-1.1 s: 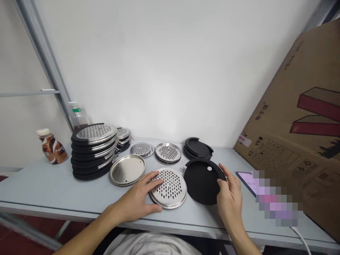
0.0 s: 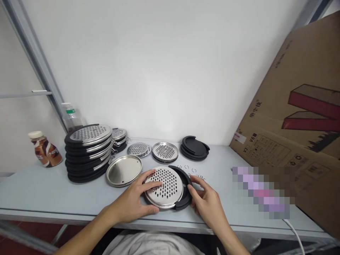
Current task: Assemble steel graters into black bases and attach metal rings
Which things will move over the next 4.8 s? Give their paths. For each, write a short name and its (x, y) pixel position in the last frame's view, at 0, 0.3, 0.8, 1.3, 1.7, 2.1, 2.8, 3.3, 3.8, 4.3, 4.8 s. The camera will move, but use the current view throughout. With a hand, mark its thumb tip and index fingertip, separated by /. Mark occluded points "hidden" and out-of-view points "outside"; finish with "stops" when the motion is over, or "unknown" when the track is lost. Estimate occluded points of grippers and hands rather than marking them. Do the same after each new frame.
round perforated steel grater: (164, 186) (165, 187) (165, 186) (164, 186) (165, 187) (165, 187) (165, 189) (171, 165) hidden hidden hidden
round black base: (182, 188) (182, 189) (181, 189) (181, 189) (179, 190) (177, 191) (178, 193) (169, 179) (166, 182) (164, 190) (164, 190)
left hand: (157, 211)/(162, 184) (156, 213)/(163, 184) (158, 213)/(162, 184) (156, 208)/(157, 174) (157, 210)/(157, 171) (159, 213)/(158, 171) (159, 206)/(159, 177) (152, 186)/(150, 164) (149, 182)/(153, 169) (155, 192)/(157, 175) (155, 196)/(158, 177)
right hand: (189, 185)/(189, 178) (187, 187)/(187, 179) (181, 206)/(183, 175) (185, 209)/(184, 173) (181, 209)/(182, 173) (178, 212)/(180, 173) (179, 215)/(176, 182) (187, 188)/(186, 202) (181, 195)/(183, 174) (180, 194)/(180, 185) (180, 195)/(180, 181)

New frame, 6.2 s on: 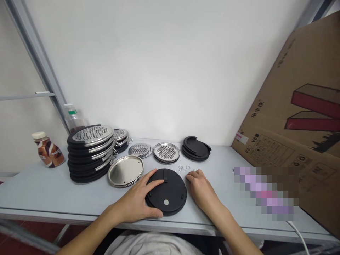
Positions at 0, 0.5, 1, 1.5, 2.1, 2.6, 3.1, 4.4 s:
small metal ring: (180, 169) (180, 169) (180, 169) (181, 166) (174, 172) (166, 178) (160, 184) (159, 184)
left hand: (159, 217)/(163, 181) (159, 217)/(163, 181) (162, 206)/(163, 179) (164, 201)/(164, 180) (164, 202)/(165, 180) (158, 185)/(160, 175) (159, 183)/(160, 183) (158, 183)/(160, 182)
right hand: (195, 182)/(186, 183) (191, 182)/(182, 177) (191, 184)/(185, 181) (180, 166)/(181, 164) (184, 169)/(184, 171) (170, 178)/(167, 180) (172, 177)/(169, 175) (189, 173)/(186, 174)

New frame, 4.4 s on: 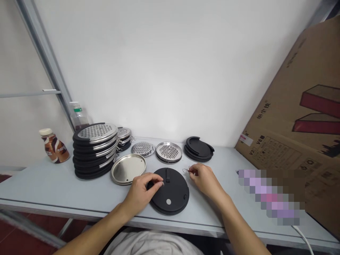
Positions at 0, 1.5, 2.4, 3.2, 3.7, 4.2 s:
small metal ring: (163, 183) (165, 179) (162, 176) (164, 180) (165, 178) (161, 176)
small metal hook clip: (186, 170) (168, 180) hidden (166, 177) stops
left hand: (161, 182)/(163, 182) (163, 181)/(166, 179) (161, 178)/(163, 178) (161, 180)/(167, 177) (162, 180)/(166, 177) (158, 175)/(161, 174)
right hand: (192, 174)/(188, 174) (166, 179)/(166, 181) (168, 183)/(159, 174) (169, 180)/(164, 185) (168, 181)/(164, 187) (167, 182)/(164, 188)

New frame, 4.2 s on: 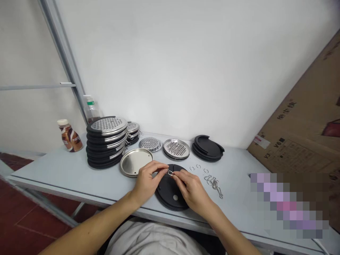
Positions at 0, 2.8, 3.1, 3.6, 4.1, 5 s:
round black base: (172, 189) (172, 189) (177, 184) stops
small metal ring: (169, 171) hidden (172, 162) (175, 162) stops
small metal hook clip: (172, 174) hidden (176, 162) (178, 163) stops
left hand: (166, 170)/(169, 169) (152, 206)/(156, 205) (171, 162)/(177, 159) (172, 163)/(177, 162) stops
right hand: (175, 177)/(172, 183) (181, 162)/(176, 162) (180, 162)/(176, 162) (181, 163)/(175, 162) (181, 164)/(177, 164) (183, 165)/(178, 164)

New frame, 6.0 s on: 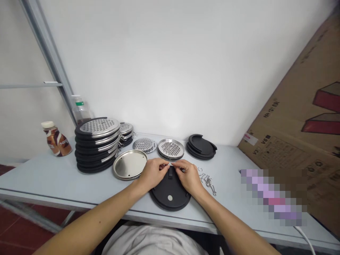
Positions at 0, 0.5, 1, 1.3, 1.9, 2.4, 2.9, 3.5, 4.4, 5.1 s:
left hand: (168, 166)/(172, 164) (173, 175)/(172, 167) (172, 174)/(175, 168) (172, 175)/(176, 168) (172, 175)/(172, 167) (167, 164)/(172, 163) stops
right hand: (178, 167)/(170, 165) (178, 167)/(170, 168) (178, 168)/(170, 167) (178, 169)/(170, 168) (178, 168)/(173, 170) (178, 169)/(172, 169) (178, 167)/(171, 168) (178, 168)/(172, 168) (178, 170)/(175, 172) (179, 169)/(176, 167)

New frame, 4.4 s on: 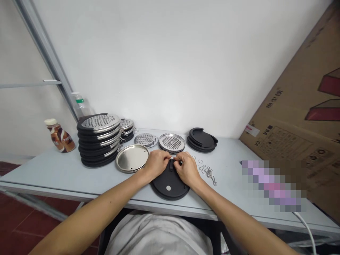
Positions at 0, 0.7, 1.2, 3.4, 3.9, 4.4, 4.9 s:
round perforated steel grater: hidden hidden hidden (137, 115) (132, 117) (127, 119) (127, 119)
round black base: (169, 178) (170, 180) (171, 182) (129, 113) (128, 119) (127, 125) (127, 125)
left hand: (168, 159)/(173, 159) (168, 159)/(175, 158) (177, 178)/(179, 163) (135, 107)/(134, 108) unknown
right hand: (179, 162)/(176, 164) (180, 161)/(176, 160) (182, 161)/(175, 159) (178, 165)/(172, 166) (176, 165)/(171, 168) (177, 165)/(171, 168) (179, 185)/(179, 170)

